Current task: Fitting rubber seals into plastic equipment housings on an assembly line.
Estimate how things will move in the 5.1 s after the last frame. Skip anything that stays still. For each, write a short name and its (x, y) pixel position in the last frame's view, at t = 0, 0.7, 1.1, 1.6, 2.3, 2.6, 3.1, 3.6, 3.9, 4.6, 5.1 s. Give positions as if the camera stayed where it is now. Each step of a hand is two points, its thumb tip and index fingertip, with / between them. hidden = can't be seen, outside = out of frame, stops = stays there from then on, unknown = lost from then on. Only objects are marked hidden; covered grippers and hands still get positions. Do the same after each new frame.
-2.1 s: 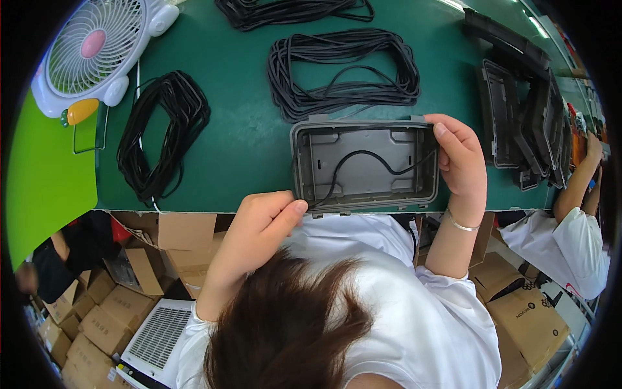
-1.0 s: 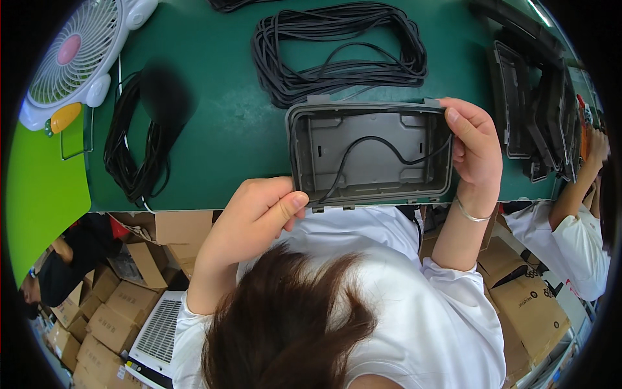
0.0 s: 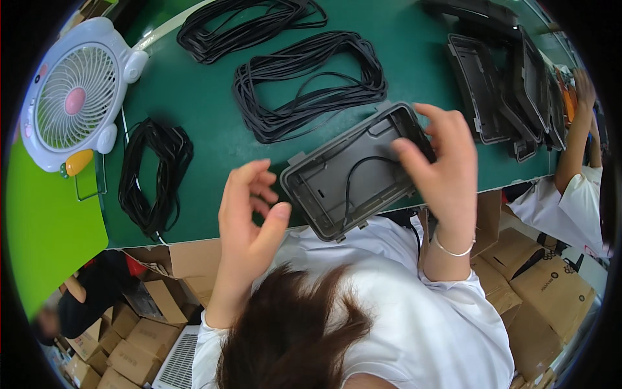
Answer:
dark grey plastic housing: (358, 171) (360, 170) (361, 170) (358, 171) (355, 172) (355, 172) (353, 165) (370, 178) (370, 178) (368, 165) (364, 162)
black rubber seal loop: (363, 160) (360, 170) (361, 170) (358, 171) (355, 172) (355, 172) (353, 165) (370, 178) (370, 178) (368, 165) (364, 162)
left hand: (284, 205)/(273, 171) (284, 186)/(279, 181) (280, 183)/(274, 183) (285, 186)/(277, 204) (291, 186)/(284, 191) (293, 182)/(281, 186) (300, 191)/(275, 167) (320, 140)/(332, 159) (332, 121)/(326, 148) (322, 122)/(313, 146) (314, 120)/(307, 142)
right hand: (408, 140)/(421, 110) (435, 160)/(440, 160) (431, 155)/(435, 156) (432, 153)/(429, 147) (412, 110)/(390, 110) (411, 107)/(397, 108) (434, 134)/(430, 120) (409, 114)/(387, 111) (401, 110)/(385, 113) (398, 98)/(380, 102) (403, 90)/(385, 91)

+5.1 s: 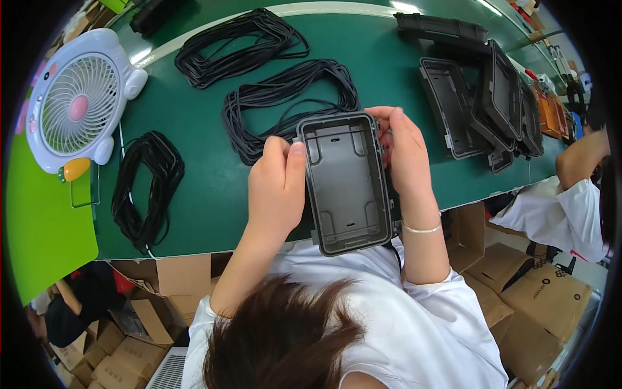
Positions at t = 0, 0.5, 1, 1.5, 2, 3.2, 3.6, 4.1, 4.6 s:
dark grey plastic housing: (345, 183) (343, 180) (341, 176) (339, 174) (341, 173) (348, 171) (348, 168) (351, 167) (381, 167)
black rubber seal loop: (345, 183) (343, 180) (341, 176) (339, 174) (341, 173) (348, 171) (348, 168) (351, 167) (381, 167)
left hand: (298, 143)/(291, 164) (306, 176)/(295, 201) (320, 204)/(300, 224) (319, 224)/(295, 231) (316, 230)/(300, 223) (318, 200)/(300, 226) (322, 210)/(299, 224) (327, 219)/(305, 222) (332, 252)/(333, 235)
right hand: (383, 114)/(366, 114) (386, 140)/(368, 141) (385, 177)/(370, 180) (382, 194)/(372, 179) (385, 205)/(386, 178) (392, 183)/(385, 162) (390, 201)/(392, 175) (397, 185)/(388, 173) (413, 192)/(418, 189)

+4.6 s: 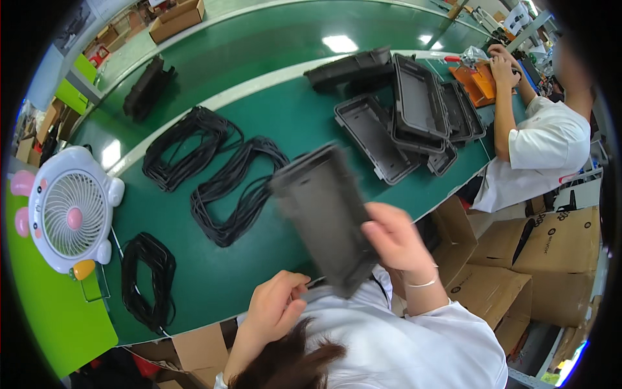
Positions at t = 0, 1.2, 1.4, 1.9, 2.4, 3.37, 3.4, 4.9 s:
dark grey plastic housing: (148, 88) (152, 90) (144, 88) (298, 245) (282, 255) stops
black rubber seal loop: hidden hidden hidden hidden hidden (257, 196) (255, 199) (281, 255)
left hand: (307, 300)/(305, 286) (236, 263)/(232, 264) (228, 263)/(224, 265) (244, 270)/(232, 247) (210, 187)/(201, 187) (220, 220)/(212, 217) (214, 226)/(207, 222) (262, 302)/(257, 315)
right hand: (362, 229)/(367, 223) (168, 93)/(162, 80) (154, 86)/(171, 65) (287, 281)/(287, 273) (285, 240)/(284, 234) (308, 152)/(306, 147) (313, 165)/(311, 159) (306, 190)/(310, 188)

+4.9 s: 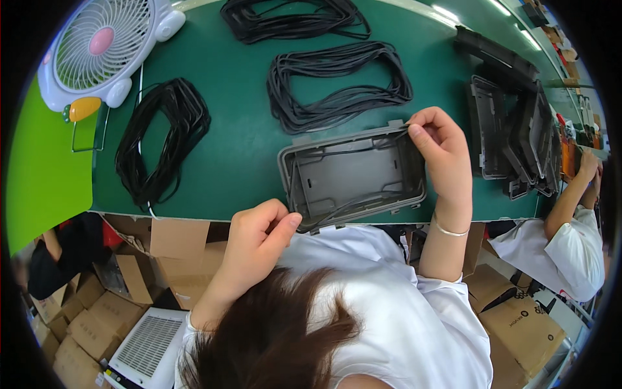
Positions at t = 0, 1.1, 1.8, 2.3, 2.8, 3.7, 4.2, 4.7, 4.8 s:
dark grey plastic housing: (352, 178) (353, 190) (352, 191) (355, 188) (355, 188) (352, 179) (353, 178) (348, 177) (347, 168)
left hand: (297, 219)/(281, 231) (293, 226)/(278, 245) (295, 230)/(275, 240) (296, 222)/(282, 242) (296, 220)/(285, 240) (290, 195)/(275, 165) (285, 160)/(283, 145) (280, 164)/(273, 155) (278, 166)/(270, 157)
right hand: (409, 127)/(413, 128) (422, 149)/(418, 143) (423, 147)/(430, 148) (427, 143)/(417, 142) (419, 138)/(414, 145) (416, 140)/(410, 143) (410, 135)/(402, 134) (397, 180)/(412, 162) (409, 165)/(417, 147)

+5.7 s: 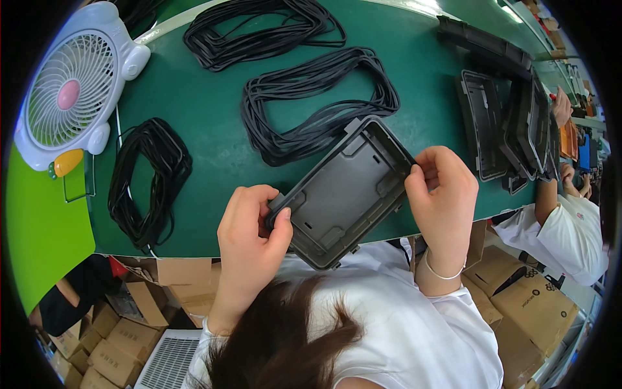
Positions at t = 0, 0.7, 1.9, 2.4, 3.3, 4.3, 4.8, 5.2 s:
dark grey plastic housing: (342, 193) (345, 192) (339, 189) (334, 198) (344, 206) (344, 211) (345, 197) (343, 200)
black rubber seal loop: (342, 193) (345, 192) (339, 189) (334, 198) (344, 206) (344, 211) (345, 197) (343, 200)
left hand: (282, 213)/(274, 198) (281, 212)/(273, 202) (274, 206)/(268, 196) (269, 198)/(263, 184) (282, 191)/(281, 174) (270, 195)/(261, 205) (287, 202)/(267, 228) (280, 208)/(266, 167)
right hand: (414, 170)/(424, 167) (424, 174)/(426, 171) (415, 172)/(422, 175) (408, 183)/(416, 187) (401, 153)/(392, 154) (398, 149)/(394, 152) (408, 137)/(399, 134) (427, 166)/(427, 158)

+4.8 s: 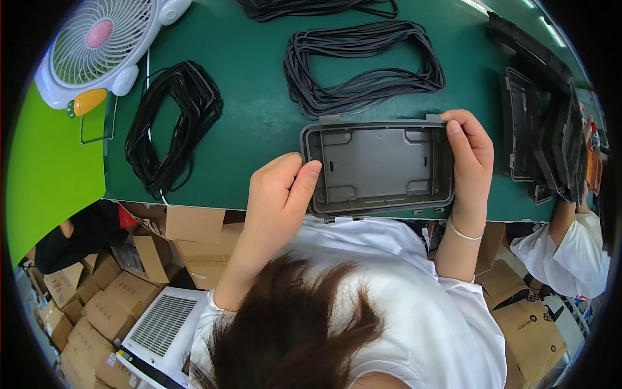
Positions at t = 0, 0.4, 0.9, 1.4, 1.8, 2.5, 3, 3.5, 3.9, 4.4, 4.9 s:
dark grey plastic housing: (379, 168) (377, 170) (404, 175) (398, 171) (398, 172) (391, 169) (383, 169) (381, 172) (381, 156) (383, 152) (386, 149)
black rubber seal loop: (379, 168) (377, 170) (404, 175) (398, 171) (398, 172) (391, 169) (383, 169) (381, 172) (381, 156) (383, 152) (386, 149)
left hand: (317, 163)/(291, 187) (309, 168)/(302, 122) (350, 167)/(358, 150) (355, 114)/(342, 139) (354, 114)/(343, 138) (359, 141)/(358, 151) (346, 142)/(344, 172) (347, 192)/(322, 207) (352, 193)/(329, 206) (358, 207)/(343, 195) (351, 201)/(342, 191)
right hand: (450, 121)/(441, 116) (463, 156)/(464, 148) (449, 115)/(442, 100) (430, 101)/(416, 102) (433, 108)/(416, 99) (443, 123)/(425, 106) (433, 136)/(415, 112) (419, 170)/(410, 140) (427, 170)/(416, 146) (425, 184)/(426, 154) (409, 210)/(432, 156)

